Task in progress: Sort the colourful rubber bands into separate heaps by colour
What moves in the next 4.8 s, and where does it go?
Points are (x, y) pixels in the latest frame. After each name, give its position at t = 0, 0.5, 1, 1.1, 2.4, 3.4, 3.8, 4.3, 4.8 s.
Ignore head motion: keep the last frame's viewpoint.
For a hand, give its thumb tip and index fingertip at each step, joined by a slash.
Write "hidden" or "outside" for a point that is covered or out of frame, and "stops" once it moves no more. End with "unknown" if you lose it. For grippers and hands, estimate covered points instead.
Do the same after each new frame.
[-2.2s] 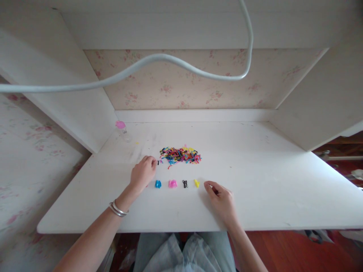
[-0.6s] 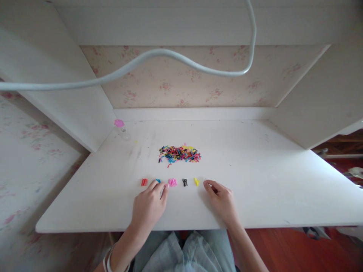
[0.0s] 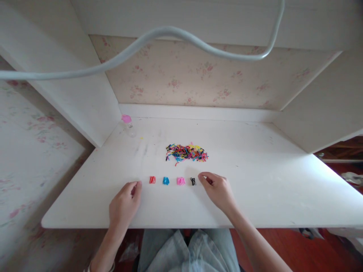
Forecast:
pink rubber band: hidden hidden hidden hidden (186, 152) (181, 181) hidden hidden hidden
left hand: (139, 185)/(138, 186) (139, 189)/(139, 191) (139, 190)/(139, 191) (139, 190)/(139, 191) (141, 190)/(140, 192) (141, 190)/(140, 191) (141, 190)/(140, 191) (157, 182)/(157, 183) (177, 168)/(174, 169)
right hand: (201, 176)/(198, 178) (177, 159)/(178, 161) (178, 157)/(177, 161) (179, 156)/(177, 159) (186, 154)/(187, 155) (188, 182)/(180, 180) (194, 179)/(188, 177) (215, 173)/(213, 173) (213, 174)/(209, 174)

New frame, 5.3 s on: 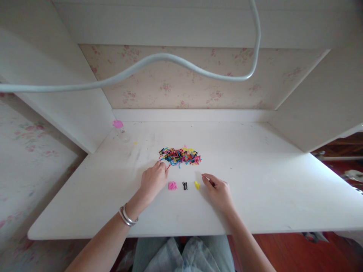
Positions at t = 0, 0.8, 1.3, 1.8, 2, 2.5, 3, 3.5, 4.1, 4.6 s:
red rubber band: (168, 167) (159, 169) (142, 184) (142, 185) hidden hidden hidden hidden hidden hidden
blue rubber band: (179, 165) (179, 165) (179, 165) (179, 165) (179, 165) (179, 165) (180, 165) (171, 176) (157, 185) hidden
left hand: (167, 170)/(165, 170) (156, 172)/(156, 172) (140, 190)/(139, 187) (140, 191)/(139, 188) (136, 192)/(135, 190) (130, 193)/(131, 192) (131, 196)/(132, 194) stops
right hand: (204, 178)/(201, 177) (204, 178)/(201, 178) (204, 179)/(201, 178) (203, 179)/(201, 178) (203, 179)/(201, 178) (198, 176)/(197, 176) (181, 167)/(181, 170) (174, 178)/(173, 182) (158, 189)/(159, 193) (194, 182)/(193, 183)

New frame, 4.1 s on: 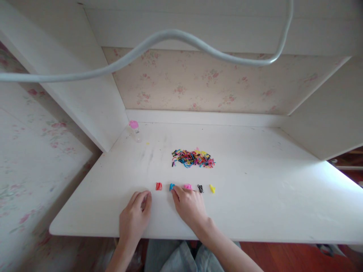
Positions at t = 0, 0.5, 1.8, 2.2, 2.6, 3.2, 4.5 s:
left hand: (149, 197)/(150, 194) (150, 196)/(150, 194) (191, 166)/(188, 167) (188, 167)/(184, 167) (187, 169)/(184, 168) (189, 170)/(187, 170) (189, 168)/(189, 166)
right hand: (175, 190)/(176, 195) (212, 185)/(210, 186) (227, 184)/(223, 186) stops

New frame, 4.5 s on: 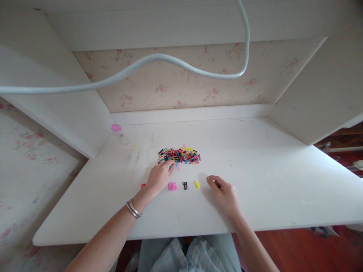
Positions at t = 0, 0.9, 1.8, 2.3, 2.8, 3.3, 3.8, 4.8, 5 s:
blue rubber band: (174, 162) (163, 163) (153, 186) (153, 187) hidden hidden hidden hidden hidden
blue rubber band: (175, 166) (175, 166) (175, 166) (175, 166) (175, 166) (172, 167) (172, 167) (158, 187) hidden
left hand: (172, 167)/(173, 165) (161, 168)/(161, 168) (149, 193)/(150, 190) (143, 200)/(144, 197) (127, 188)/(129, 187) stops
right hand: (209, 179)/(207, 180) (208, 179)/(207, 181) (208, 180)/(206, 182) (206, 182)/(205, 183) (197, 174)/(197, 176) (169, 167)/(177, 170) (172, 170)/(174, 173) (159, 193)/(160, 196) (162, 193)/(163, 196)

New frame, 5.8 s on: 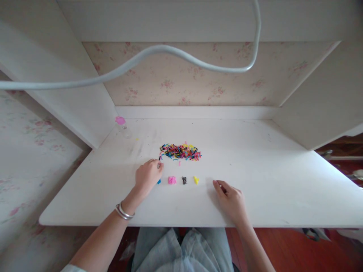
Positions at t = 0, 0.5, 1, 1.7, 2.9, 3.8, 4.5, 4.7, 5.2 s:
blue rubber band: hidden (162, 154) (159, 157) (157, 179) (156, 178) hidden hidden hidden hidden
left hand: (161, 164)/(161, 165) (161, 159)/(160, 160) (158, 157)/(157, 159) (156, 183)/(155, 182) (153, 182)/(154, 182) (161, 179)/(153, 181) (155, 181)/(152, 179) (144, 186)/(143, 185) (127, 182)/(122, 193)

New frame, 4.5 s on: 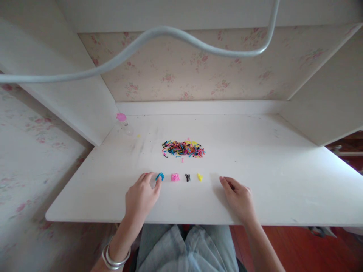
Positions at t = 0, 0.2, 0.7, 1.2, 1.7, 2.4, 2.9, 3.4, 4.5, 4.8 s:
blue rubber band: hidden hidden hidden (190, 155) (189, 154) (189, 157) (159, 174) (158, 175) hidden hidden
left hand: (158, 179)/(154, 176) (147, 184)/(146, 183) (129, 179)/(125, 191) (131, 179)/(128, 190) (131, 178)/(128, 189) (132, 179)/(129, 189) (132, 179)/(128, 190) (132, 179)/(128, 190) (143, 177)/(140, 185) (169, 165)/(168, 168)
right hand: (222, 179)/(220, 182) (222, 179)/(221, 182) (217, 178)/(216, 181) (193, 158)/(193, 160) (191, 155)/(192, 158) (190, 160)/(190, 160) (164, 180)/(164, 183) (164, 182)/(163, 184) (200, 183)/(198, 183) (217, 176)/(214, 177)

